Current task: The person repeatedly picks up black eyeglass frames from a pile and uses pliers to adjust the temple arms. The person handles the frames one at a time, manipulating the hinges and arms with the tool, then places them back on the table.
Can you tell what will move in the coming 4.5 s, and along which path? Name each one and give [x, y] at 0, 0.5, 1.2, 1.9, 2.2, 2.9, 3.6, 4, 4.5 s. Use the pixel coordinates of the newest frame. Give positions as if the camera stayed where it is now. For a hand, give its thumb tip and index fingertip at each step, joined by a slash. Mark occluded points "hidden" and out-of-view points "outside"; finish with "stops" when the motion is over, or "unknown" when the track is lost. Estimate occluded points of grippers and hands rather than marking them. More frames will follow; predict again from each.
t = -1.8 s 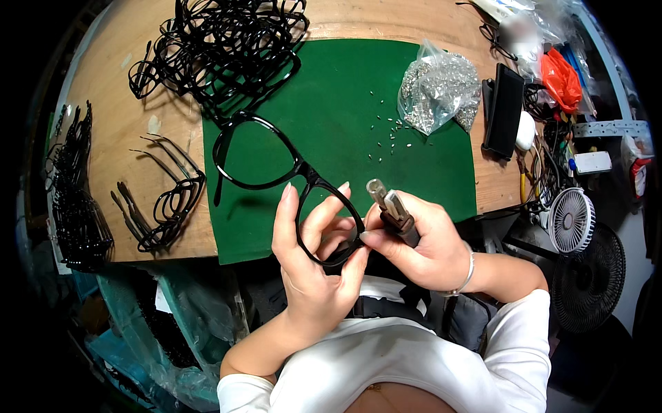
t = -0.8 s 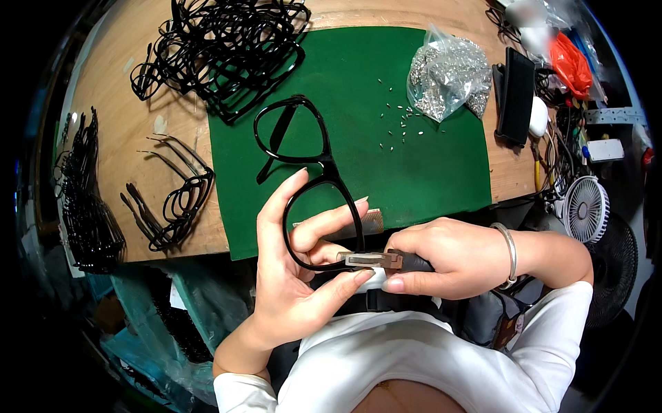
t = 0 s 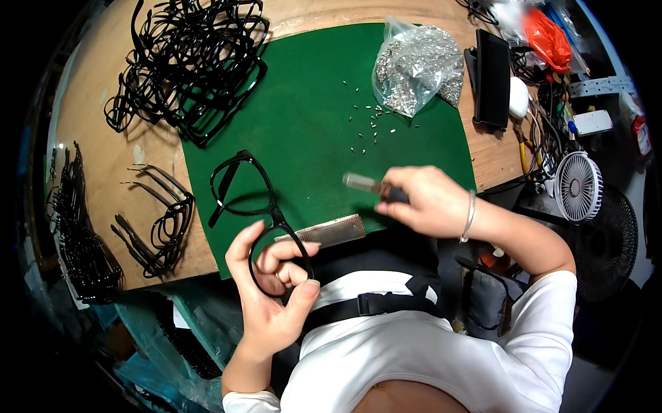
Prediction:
pliers with dark handles: [381, 189] [365, 136] [369, 141] [361, 151] [370, 172] [352, 185] [380, 199] [360, 255] [376, 221]
black eyeglass frame: [267, 219] [300, 245] [321, 249] [316, 245] [325, 246] [333, 262] [316, 279] [311, 286] [311, 286]
left hand: [317, 276]/[257, 218] [303, 269]/[302, 248] [343, 271]/[326, 231] [341, 263]/[321, 222] [351, 261]/[326, 221] [360, 280]/[343, 227] [338, 302]/[328, 244] [330, 310]/[333, 266] [334, 305]/[334, 254]
right hand: [379, 204]/[385, 189] [377, 153]/[380, 143] [380, 159]/[385, 150] [374, 166]/[375, 152] [359, 199]/[363, 184] [338, 215]/[350, 230] [367, 247]/[370, 234] [364, 283]/[376, 260] [378, 247]/[395, 247]

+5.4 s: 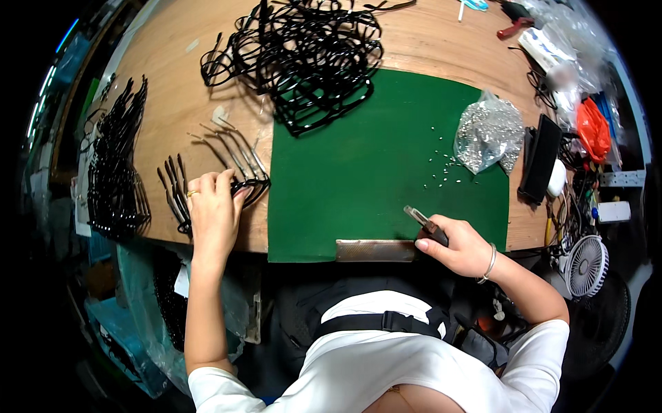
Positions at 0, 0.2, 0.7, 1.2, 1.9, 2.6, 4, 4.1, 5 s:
pliers with dark handles: [428, 226] [427, 228] [449, 175] [451, 185] [445, 226] [423, 281] [426, 175] [424, 180] [442, 214]
black eyeglass frame: hidden hidden [381, 149] [378, 191] [401, 197] [389, 202] [385, 251] [382, 255] [402, 274]
left hand: [242, 191]/[230, 168] [302, 129]/[293, 109] [323, 156]/[325, 170] [403, 274]/[354, 184] [420, 274]/[386, 193] [403, 284]/[369, 193] [389, 270]/[387, 257] [388, 266]/[389, 270] [412, 299]/[414, 253]
right hand: [419, 244]/[425, 236] [419, 247]/[425, 240] [447, 191]/[456, 186] [443, 203]/[450, 196] [424, 263]/[419, 256] [423, 304]/[432, 292] [436, 191]/[441, 184] [438, 194]/[441, 186] [422, 246]/[427, 251]

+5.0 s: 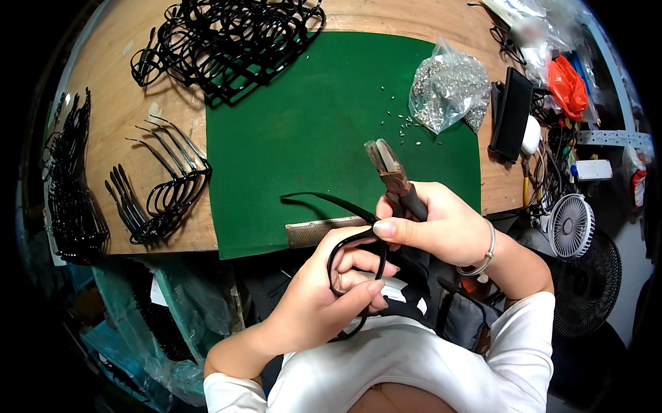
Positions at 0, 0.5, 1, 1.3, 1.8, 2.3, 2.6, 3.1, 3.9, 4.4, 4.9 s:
pliers with dark handles: [396, 183] [391, 184] [392, 191] [395, 186] [387, 253] [392, 242] [374, 192] [384, 193] [377, 187] [390, 175] [382, 131]
black eyeglass frame: [358, 258] [353, 272] [352, 264] [336, 274] [326, 278] [331, 279] [316, 275] [193, 158] hidden hidden hidden
small nested stack of black eyeglass frames: [169, 194] [169, 194] [169, 194] [169, 194] [169, 194] [169, 194] [169, 194] [169, 194] [90, 221] [84, 213] [84, 213]
left hand: [374, 285]/[371, 231] [375, 293]/[370, 233] [373, 290]/[366, 237] [357, 301]/[357, 239] [342, 308]/[354, 264] [349, 300]/[357, 248] [338, 299]/[344, 241] [212, 166]/[208, 141] [84, 219]/[86, 219] [268, 67]/[261, 52] [281, 38]/[297, 52]
right hand: [375, 225]/[384, 228] [379, 229]/[383, 237] [371, 231]/[380, 231] [380, 234]/[376, 228] [384, 283]/[399, 265] [400, 275]/[406, 247] [378, 208]/[382, 190] [384, 209]/[389, 196] [379, 207]/[385, 192] [384, 195]/[388, 179] [394, 147]/[397, 120]

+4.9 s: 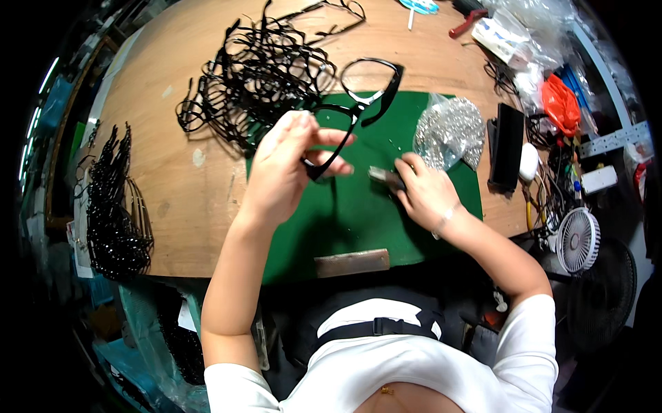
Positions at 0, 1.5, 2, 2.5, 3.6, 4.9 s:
pliers with dark handles: [390, 179] [389, 207] [395, 225] [396, 228] [385, 291] [388, 204]
black eyeglass frame: [354, 114] [321, 198] [332, 206] [338, 206] [340, 227] [343, 262]
left hand: [307, 116]/[319, 125] [375, 245]/[319, 201] [383, 266]/[325, 211] [380, 273]/[327, 213] [364, 297]/[322, 225] [350, 268]/[355, 278]
right hand: [401, 191]/[402, 168] [370, 233]/[371, 237] [377, 255]/[379, 256] [376, 260]/[383, 260] [380, 308]/[402, 297] [399, 217]/[401, 203]

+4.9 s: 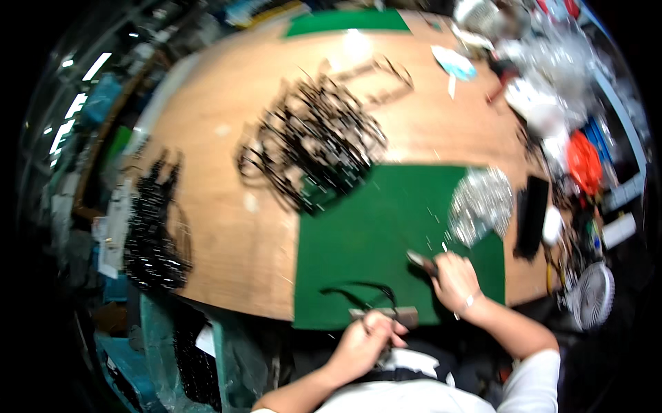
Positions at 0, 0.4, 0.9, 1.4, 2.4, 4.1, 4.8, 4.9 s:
pliers with dark handles: [426, 265] [430, 279] [432, 273] [444, 306] [433, 315] [445, 259] [442, 298] [444, 297]
black eyeglass frame: [381, 315] [400, 314] [402, 333] [387, 345] [386, 344] [291, 282] stops
black eyeglass frame: hidden hidden hidden hidden hidden [364, 276] [382, 273] [383, 273]
left hand: [387, 321]/[389, 330] [413, 326]/[402, 296] [414, 336]/[410, 301] [398, 358]/[403, 325] [395, 355]/[399, 325] [381, 335]/[341, 287] [416, 322]/[383, 278] [416, 321]/[384, 278]
right hand: [435, 278]/[439, 265] [410, 292]/[416, 291] [411, 297]/[414, 297] [432, 330]/[433, 327] [431, 336]/[436, 324] [448, 272]/[452, 265] [420, 315]/[424, 310] [421, 314]/[424, 310]

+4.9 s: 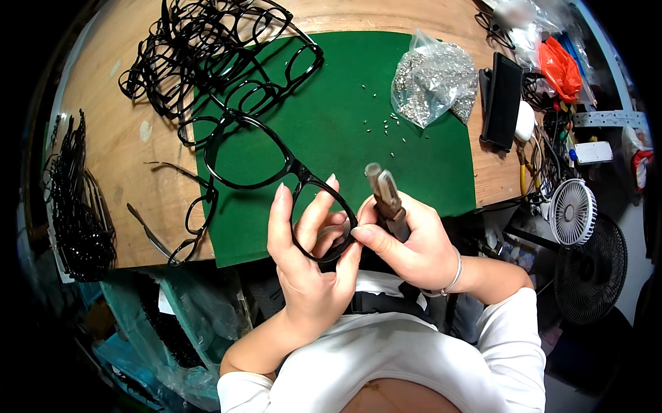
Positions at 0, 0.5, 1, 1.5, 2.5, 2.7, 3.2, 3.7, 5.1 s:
pliers with dark handles: [389, 203] [381, 204] [368, 275] [371, 196] [359, 172] [354, 178] [361, 189] [359, 190] [373, 251]
black eyeglass frame: [291, 181] [304, 180] [303, 195] [297, 176] [309, 245] [316, 243] [322, 244] [327, 248] [323, 280]
left hand: [356, 241]/[286, 188] [355, 271]/[284, 181] [341, 288]/[278, 195] [346, 264]/[285, 177] [324, 260]/[324, 243] [334, 261]/[323, 222] [342, 264]/[324, 221] [347, 268]/[331, 223] [342, 302]/[344, 260]
right hand: [358, 233]/[362, 225] [366, 257]/[362, 249] [369, 297]/[385, 275] [377, 214]/[381, 169] [375, 184]/[373, 171] [374, 189]/[373, 175] [382, 199]/[378, 185] [377, 200]/[377, 187] [372, 272]/[381, 248]

